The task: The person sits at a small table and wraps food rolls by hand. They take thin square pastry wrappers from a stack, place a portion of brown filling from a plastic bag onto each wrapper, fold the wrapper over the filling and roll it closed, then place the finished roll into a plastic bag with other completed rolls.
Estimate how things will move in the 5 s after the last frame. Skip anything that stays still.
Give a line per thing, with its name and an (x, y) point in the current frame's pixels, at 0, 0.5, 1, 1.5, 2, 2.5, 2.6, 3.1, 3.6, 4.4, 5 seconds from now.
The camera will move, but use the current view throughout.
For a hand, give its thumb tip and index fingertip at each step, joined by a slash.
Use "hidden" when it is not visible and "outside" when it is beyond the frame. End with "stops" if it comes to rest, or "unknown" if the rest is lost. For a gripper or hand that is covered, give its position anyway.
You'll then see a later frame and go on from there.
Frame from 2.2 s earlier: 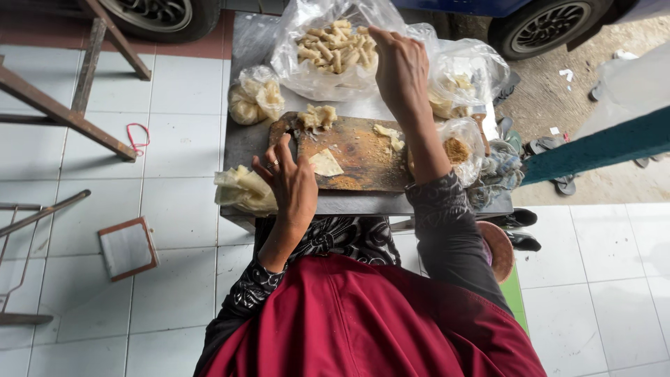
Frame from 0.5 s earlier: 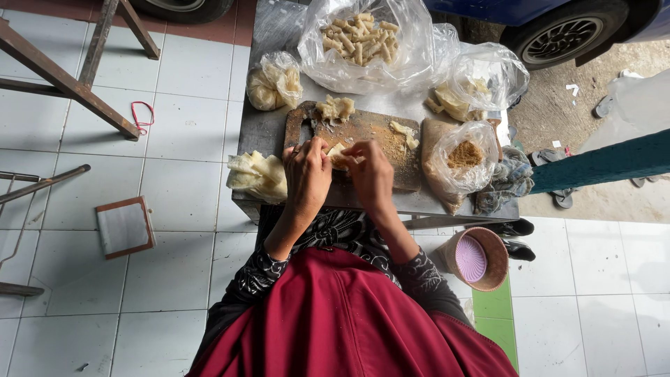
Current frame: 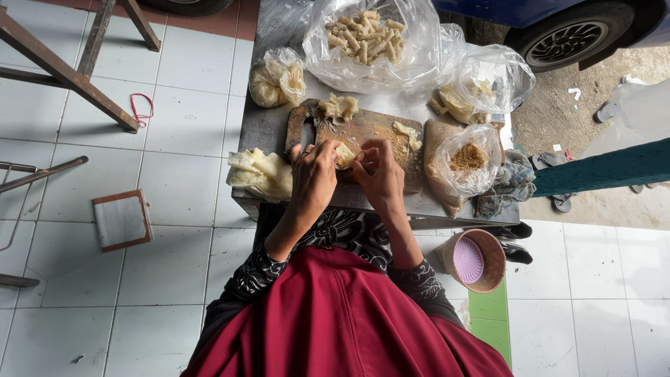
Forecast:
left hand: (336, 153)/(339, 144) (337, 160)/(337, 152) (330, 169)/(329, 164) (333, 155)/(329, 154) (337, 155)/(331, 155) (332, 165)/(328, 164) (333, 163)/(329, 163) (335, 160)/(330, 160) (334, 164)/(330, 162) (335, 167)/(330, 162) (333, 153)/(326, 146)
right hand: (356, 164)/(368, 147) (353, 164)/(364, 152) (349, 172)/(345, 161) (344, 163)/(350, 155) (345, 166)/(345, 154) (344, 171)/(346, 163) (344, 169)/(347, 159) (342, 170)/(343, 161) (341, 170)/(343, 160) (340, 172)/(343, 163) (342, 157)/(344, 151)

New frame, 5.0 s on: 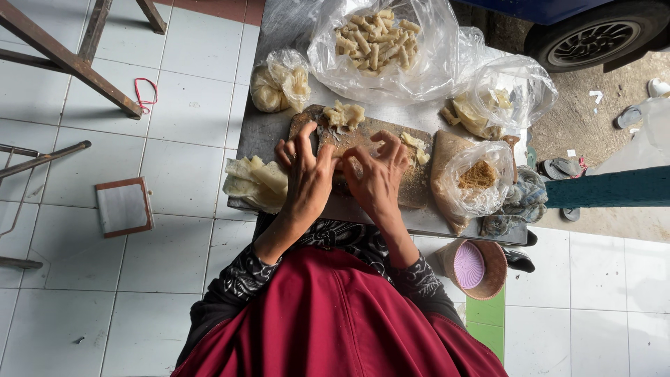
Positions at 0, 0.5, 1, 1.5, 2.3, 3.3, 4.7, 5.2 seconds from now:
thin pale pastry wrapper: (338, 162) (339, 162) (375, 106) hidden hidden hidden hidden hidden
thin pale pastry wrapper: hidden hidden hidden hidden hidden (312, 155) (338, 164) (339, 166)
left hand: (337, 160)/(330, 153) (334, 164)/(332, 152) (335, 168)/(329, 137) (268, 175)/(258, 155) (248, 181)/(241, 165) (266, 166)/(253, 146) (332, 159)/(336, 138) (321, 170)/(325, 165)
right hand: (346, 164)/(348, 157) (342, 169)/(344, 159) (369, 112)/(373, 104) (439, 99)/(450, 111) (460, 24)/(460, 39) (324, 146)/(317, 151) (342, 169)/(352, 140) (385, 142)/(354, 113)

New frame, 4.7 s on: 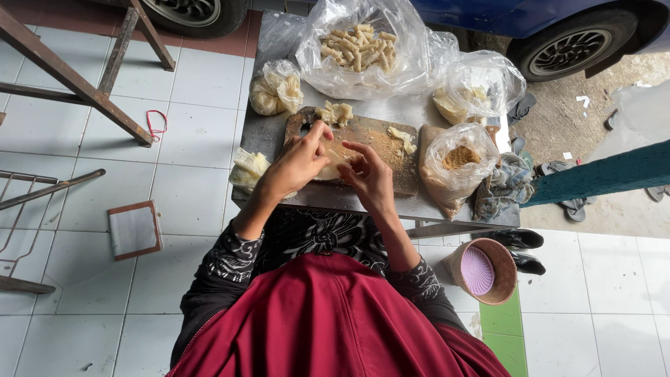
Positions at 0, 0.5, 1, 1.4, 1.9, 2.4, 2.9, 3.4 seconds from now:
left hand: (326, 157)/(329, 139) (317, 168)/(320, 163) (319, 178)/(322, 174) (310, 170)/(311, 164) (318, 175)/(314, 172) (324, 174)/(320, 163) (314, 176)/(309, 173) (320, 168)/(318, 169)
right hand: (336, 167)/(344, 141) (374, 141)/(344, 117) (363, 157)/(333, 149) (366, 179)/(346, 167) (442, 163)/(451, 147) (455, 149)/(476, 142) (332, 179)/(331, 168) (351, 174)/(360, 163)

